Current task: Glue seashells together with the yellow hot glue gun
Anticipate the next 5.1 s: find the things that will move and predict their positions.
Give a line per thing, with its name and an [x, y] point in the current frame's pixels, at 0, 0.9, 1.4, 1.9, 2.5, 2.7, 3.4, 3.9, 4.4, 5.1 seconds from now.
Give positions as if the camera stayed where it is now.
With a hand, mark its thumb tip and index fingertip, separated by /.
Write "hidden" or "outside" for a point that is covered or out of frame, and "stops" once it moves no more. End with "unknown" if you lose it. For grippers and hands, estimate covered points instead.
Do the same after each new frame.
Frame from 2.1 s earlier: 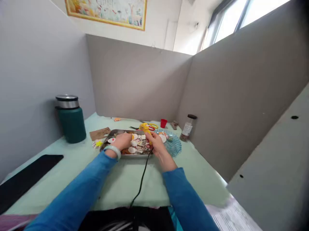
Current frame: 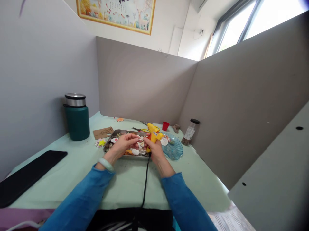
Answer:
yellow hot glue gun: [154, 132] [151, 133] [148, 135] [148, 136] [152, 134] [149, 135] stops
small white seashell: [140, 139] [138, 138] [133, 133] [132, 134] [130, 133] stops
left hand: [140, 140]/[140, 139] [140, 138]/[138, 139] [135, 135]/[133, 134] [133, 134]/[132, 132] [131, 132]/[129, 131] [133, 133]/[130, 132] [133, 134]/[132, 133] [132, 133]/[130, 131] [132, 132]/[133, 130] [131, 130]/[132, 129]
right hand: [144, 138]/[147, 135] [143, 138]/[143, 137] [146, 139]/[144, 147] [145, 139]/[144, 150] [147, 137]/[146, 146] [145, 139]/[144, 148] stops

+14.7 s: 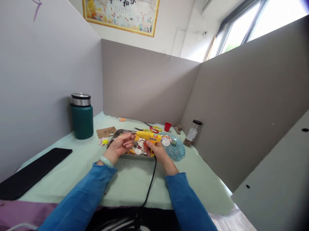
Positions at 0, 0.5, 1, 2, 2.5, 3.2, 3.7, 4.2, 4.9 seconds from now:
yellow hot glue gun: [150, 137] [150, 136] [149, 136] [150, 136] [149, 136] [152, 135] [143, 148] stops
small white seashell: [133, 135] [134, 135] [134, 134] [133, 133] [132, 132] [133, 132] [127, 129] [127, 128] [135, 133]
left hand: [133, 135]/[132, 135] [135, 135]/[134, 136] [135, 133]/[133, 135] [133, 133]/[132, 133] [133, 133]/[132, 133] [134, 133]/[133, 134] [129, 130]/[127, 131] [129, 130]/[127, 130] [138, 133]/[136, 135]
right hand: [146, 140]/[146, 149] [146, 139]/[146, 148] [146, 139]/[145, 147] [147, 139]/[146, 149] [146, 140]/[146, 148] [147, 137]/[147, 146] [142, 152]/[148, 147] [134, 141]/[133, 141] [142, 141]/[141, 136]

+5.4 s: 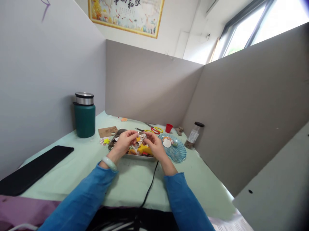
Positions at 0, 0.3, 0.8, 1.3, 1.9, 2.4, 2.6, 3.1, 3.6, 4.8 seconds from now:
small white seashell: [138, 133] [139, 134] [140, 134] [141, 135] [144, 135] [142, 136] stops
left hand: [141, 134]/[139, 135] [140, 134]/[138, 135] [142, 136]/[140, 136] [141, 138]/[140, 137] [144, 136]/[141, 133] [144, 138]/[141, 134] [143, 137]/[140, 134] [147, 141]/[142, 136] [147, 142]/[143, 137] [144, 137]/[143, 134]
right hand: [145, 139]/[144, 134] [147, 137]/[144, 134] [145, 138]/[142, 136] [144, 139]/[142, 136] [147, 137]/[146, 133] [145, 139]/[144, 134] [148, 137]/[146, 133] [147, 138]/[146, 140] [147, 139]/[147, 141] [142, 141]/[142, 136]

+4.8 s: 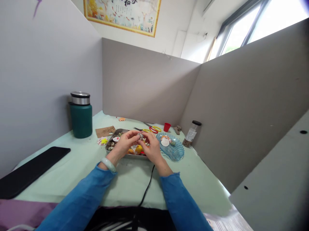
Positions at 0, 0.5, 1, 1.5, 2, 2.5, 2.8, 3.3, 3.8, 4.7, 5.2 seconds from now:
small white seashell: [140, 137] [139, 137] [139, 137] [140, 136] [140, 136] [140, 137] [140, 137] [140, 137] [142, 137] [142, 136] [162, 135]
small grey patterned seashell: [141, 137] [141, 137] [141, 137] [141, 136] [141, 136] [141, 138] [141, 138] [142, 138] [144, 137] [143, 136] [163, 135]
right hand: [140, 141]/[140, 135] [140, 140]/[140, 135] [140, 141]/[139, 135] [141, 139]/[141, 134] [142, 139]/[140, 136] [140, 140]/[140, 137] [140, 140]/[140, 137] [140, 141]/[140, 137] [142, 140]/[143, 136] [143, 139]/[144, 136] [162, 137]/[162, 135]

